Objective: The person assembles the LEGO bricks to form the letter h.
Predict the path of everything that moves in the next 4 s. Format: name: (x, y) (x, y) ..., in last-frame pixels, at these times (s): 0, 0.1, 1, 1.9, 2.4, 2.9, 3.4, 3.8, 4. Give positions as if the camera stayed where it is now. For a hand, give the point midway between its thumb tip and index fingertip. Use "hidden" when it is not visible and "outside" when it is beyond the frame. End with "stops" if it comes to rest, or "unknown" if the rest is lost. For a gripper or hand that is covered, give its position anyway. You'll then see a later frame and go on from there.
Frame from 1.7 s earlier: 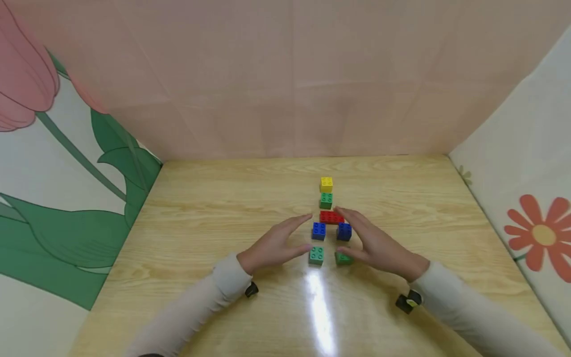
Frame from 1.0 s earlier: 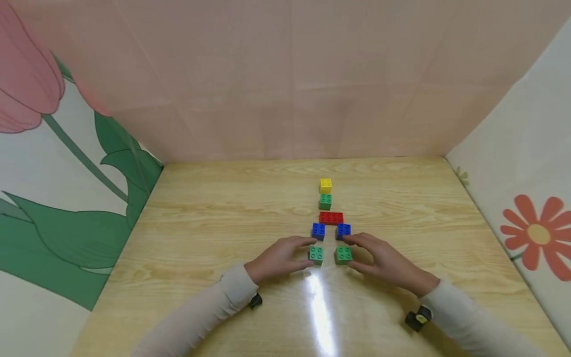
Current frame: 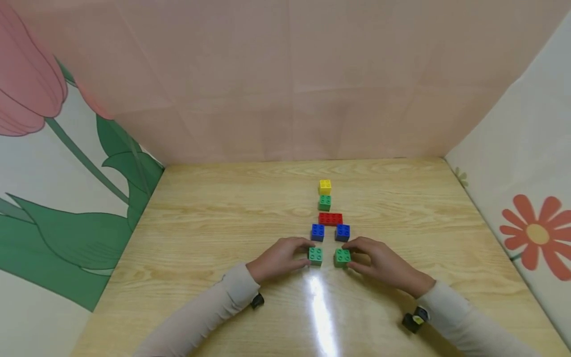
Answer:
green square LEGO brick: (343, 257) (342, 257) (329, 256) (321, 253) (320, 253) (319, 252) (319, 253) (318, 253) hidden
right hand: (356, 258) (356, 258) (342, 258) (334, 255) stops

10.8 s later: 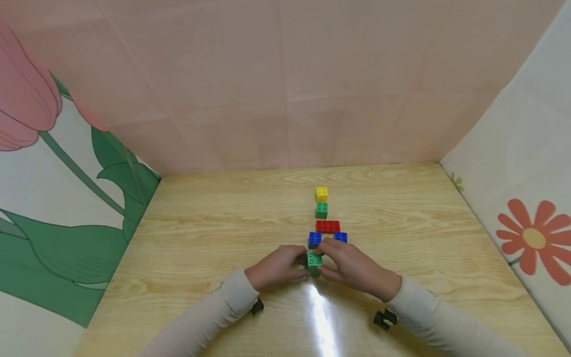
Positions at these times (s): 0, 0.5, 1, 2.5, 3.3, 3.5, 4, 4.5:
green square LEGO brick: (314, 272) (314, 271) (314, 272) (307, 270) (302, 267) (300, 265) (295, 261) (287, 254)
green square LEGO brick: (314, 260) (314, 260) (314, 261) (307, 260) (301, 257) (299, 254) (294, 251) (286, 244)
left hand: (322, 270) (322, 269) (322, 269) (315, 268) (310, 266) (307, 264) (302, 259) (294, 251)
right hand: (325, 265) (325, 265) (325, 265) (331, 253) (340, 247) (342, 245) (346, 243) (352, 241)

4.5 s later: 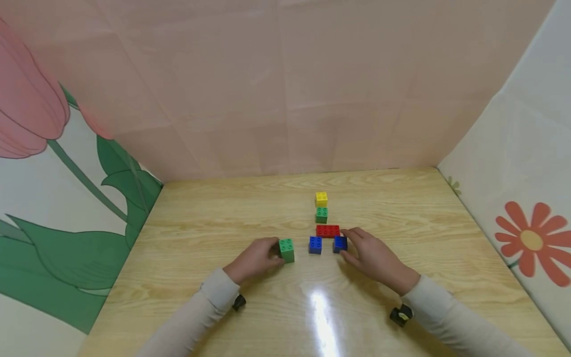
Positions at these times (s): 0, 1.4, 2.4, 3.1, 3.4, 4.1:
green square LEGO brick: (288, 258) (276, 250) stops
green square LEGO brick: (286, 247) (275, 239) stops
left hand: (295, 255) (284, 245) (298, 234) (319, 233) (325, 234) (326, 238)

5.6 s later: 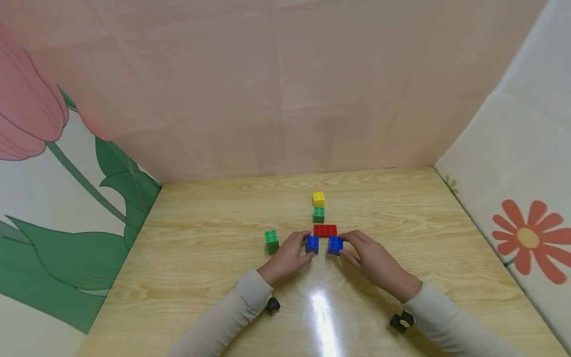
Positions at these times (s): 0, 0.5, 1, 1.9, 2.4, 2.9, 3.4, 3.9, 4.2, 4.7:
blue square LEGO brick: (312, 244) (313, 246) (315, 247) (317, 253) (317, 255) stops
blue square LEGO brick: (335, 245) (334, 246) (331, 247) (327, 247) (324, 246) (323, 246) (321, 247) stops
left hand: (323, 242) (323, 245) (325, 247) (328, 254) stops
right hand: (350, 246) (349, 247) (346, 249) (342, 248) (339, 247) (337, 247) (336, 248) stops

